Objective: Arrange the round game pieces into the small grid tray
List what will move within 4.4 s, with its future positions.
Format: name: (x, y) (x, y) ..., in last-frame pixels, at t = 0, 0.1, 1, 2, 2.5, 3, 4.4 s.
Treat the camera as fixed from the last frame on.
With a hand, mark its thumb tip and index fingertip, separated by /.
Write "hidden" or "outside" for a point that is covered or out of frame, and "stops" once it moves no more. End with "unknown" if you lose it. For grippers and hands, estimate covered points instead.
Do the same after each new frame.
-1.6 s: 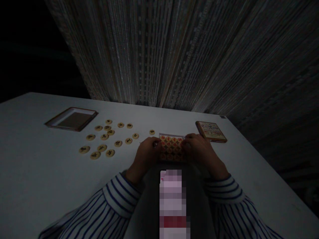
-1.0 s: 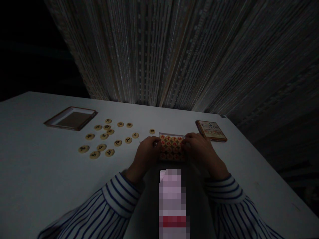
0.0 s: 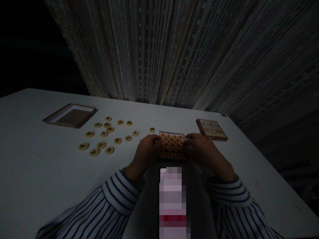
right hand: (186, 148)/(183, 147) (186, 148)/(183, 147) (186, 148)/(185, 147) (187, 145)/(184, 141) (186, 145)/(184, 142) (184, 138)/(182, 137) (182, 136)/(182, 138)

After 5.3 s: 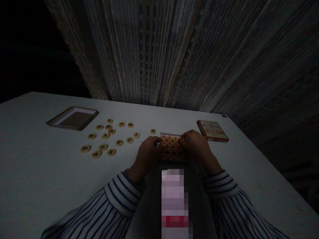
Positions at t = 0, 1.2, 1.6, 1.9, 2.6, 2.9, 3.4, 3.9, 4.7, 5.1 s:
left hand: (160, 144)/(162, 140) (160, 144)/(161, 140) (160, 143)/(161, 139) (161, 144)/(162, 140) (160, 144)/(161, 139) (160, 140)/(160, 139) (155, 137)/(155, 143) (153, 144)/(155, 147) stops
right hand: (181, 139)/(182, 139) (181, 139)/(182, 139) (188, 137)/(188, 138) (185, 142)/(184, 140) (185, 142)/(184, 140) (187, 139)/(186, 140) (190, 133)/(190, 142) (193, 135)/(191, 143) (194, 138)/(191, 140) (194, 141)/(193, 145)

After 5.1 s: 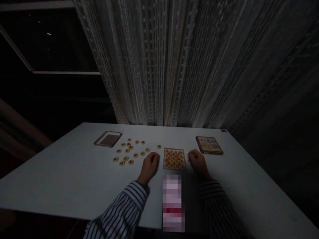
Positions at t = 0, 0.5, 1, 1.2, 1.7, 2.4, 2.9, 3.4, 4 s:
left hand: (158, 155)/(159, 158) (159, 157)/(161, 158) (160, 159)/(158, 168) (158, 158)/(157, 166) (159, 161)/(159, 168) (157, 163)/(159, 163) (148, 165)/(151, 162) (128, 166)/(128, 159) (127, 167)/(128, 162)
right hand: (189, 154)/(189, 156) (187, 154)/(188, 160) (189, 155)/(186, 152) (189, 156)/(186, 153) (187, 155)/(186, 154) (187, 156)/(186, 154) (184, 156)/(184, 154) (158, 161)/(156, 160) (137, 164)/(135, 162)

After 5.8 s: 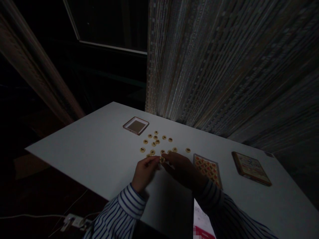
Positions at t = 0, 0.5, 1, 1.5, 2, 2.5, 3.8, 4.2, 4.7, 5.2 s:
round wooden chess piece with black character: (162, 160) (169, 162) (176, 163) (183, 164) (188, 160) (197, 160) hidden hidden hidden hidden
left hand: (160, 159)/(161, 159) (167, 161)/(169, 159) (175, 162)/(176, 163) (184, 163)/(184, 162) (190, 160)/(188, 158) (198, 159)/(198, 158) (205, 175)/(203, 168) (205, 176)/(203, 170) stops
right hand: (164, 164)/(160, 159) (172, 168)/(167, 160) (182, 169)/(177, 162) (189, 169)/(184, 163) (203, 171)/(198, 166) (218, 170)/(212, 167) (209, 174)/(205, 171) (213, 172)/(210, 170) (218, 171)/(214, 169) (217, 171)/(213, 169)

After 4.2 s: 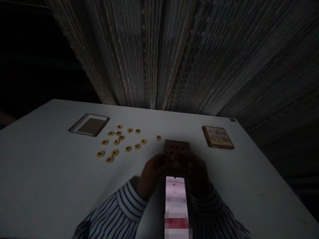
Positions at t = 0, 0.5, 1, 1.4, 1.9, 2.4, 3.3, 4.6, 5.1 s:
left hand: (171, 165)/(170, 157) (172, 166)/(167, 158) (172, 165)/(169, 158) (171, 163)/(170, 160) (171, 164)/(170, 163) (170, 161)/(174, 158) (170, 161)/(172, 158) (162, 157)/(163, 156) (164, 159)/(163, 156)
right hand: (179, 157)/(176, 156) (183, 154)/(180, 153) (182, 155)/(179, 154) (182, 155)/(179, 154) (187, 153)/(184, 153) (182, 158)/(179, 157) (174, 166)/(172, 159) (194, 162)/(191, 156) (194, 163)/(193, 157)

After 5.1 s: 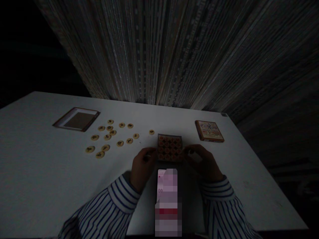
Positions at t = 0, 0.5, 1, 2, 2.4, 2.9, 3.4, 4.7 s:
right hand: (186, 156)/(185, 150) (184, 158)/(183, 152) (182, 159)/(181, 155) (183, 159)/(180, 153) (183, 159)/(180, 155) (182, 160)/(180, 155) (183, 160)/(180, 155) (188, 154)/(188, 155)

